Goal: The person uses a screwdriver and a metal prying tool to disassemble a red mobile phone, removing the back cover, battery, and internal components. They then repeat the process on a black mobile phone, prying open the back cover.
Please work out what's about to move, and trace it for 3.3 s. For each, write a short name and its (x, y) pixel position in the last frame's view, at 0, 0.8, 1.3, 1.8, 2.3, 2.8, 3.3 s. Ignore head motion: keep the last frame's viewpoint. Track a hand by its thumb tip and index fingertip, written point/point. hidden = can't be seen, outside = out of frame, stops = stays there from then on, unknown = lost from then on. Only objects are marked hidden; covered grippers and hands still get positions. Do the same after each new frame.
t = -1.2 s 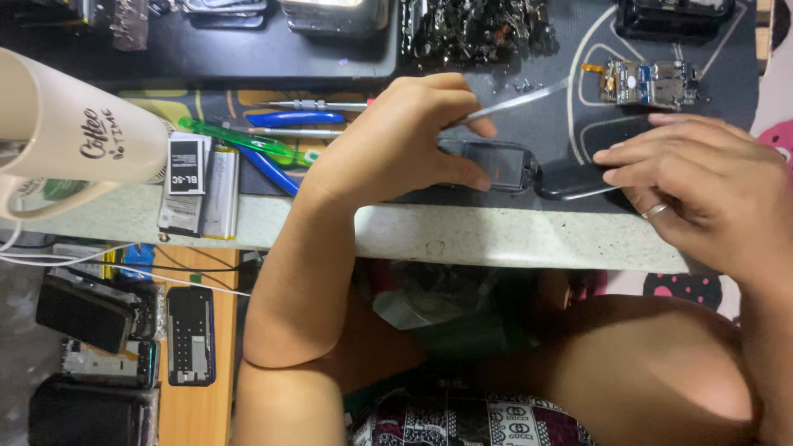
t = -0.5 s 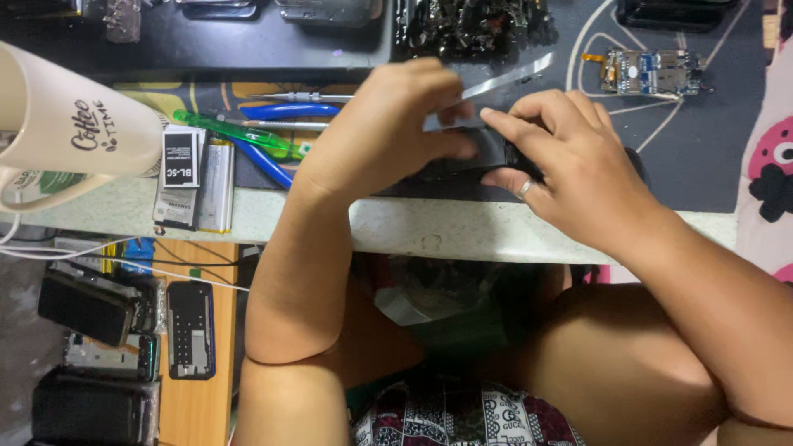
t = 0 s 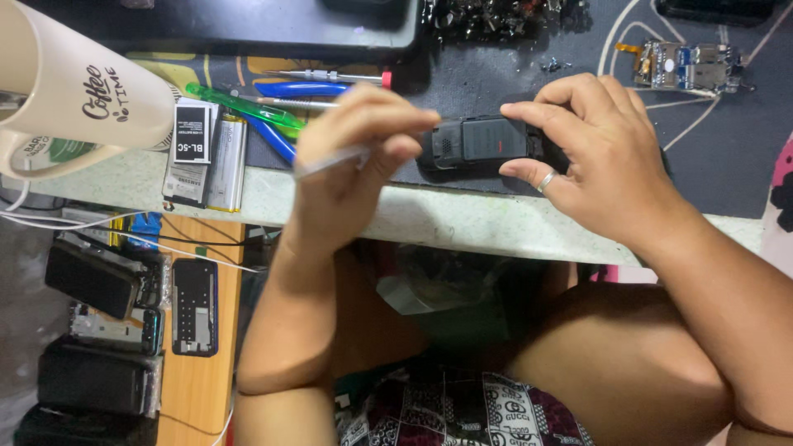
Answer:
metal prying tool: (353, 152) (419, 234) (414, 236) (417, 240) (437, 246) (398, 191) (414, 240)
left hand: (417, 147)/(425, 120) (460, 208)/(462, 182) (464, 205)/(462, 181) (462, 210)/(461, 187) (464, 205)/(472, 188) (456, 168)/(452, 151) (475, 218)/(470, 198)
right hand: (507, 176)/(511, 114) (506, 178)/(510, 118) (507, 184)/(514, 120) (507, 188)/(516, 123) (513, 187)/(517, 124) (501, 218)/(511, 144) (501, 212)/(496, 136)

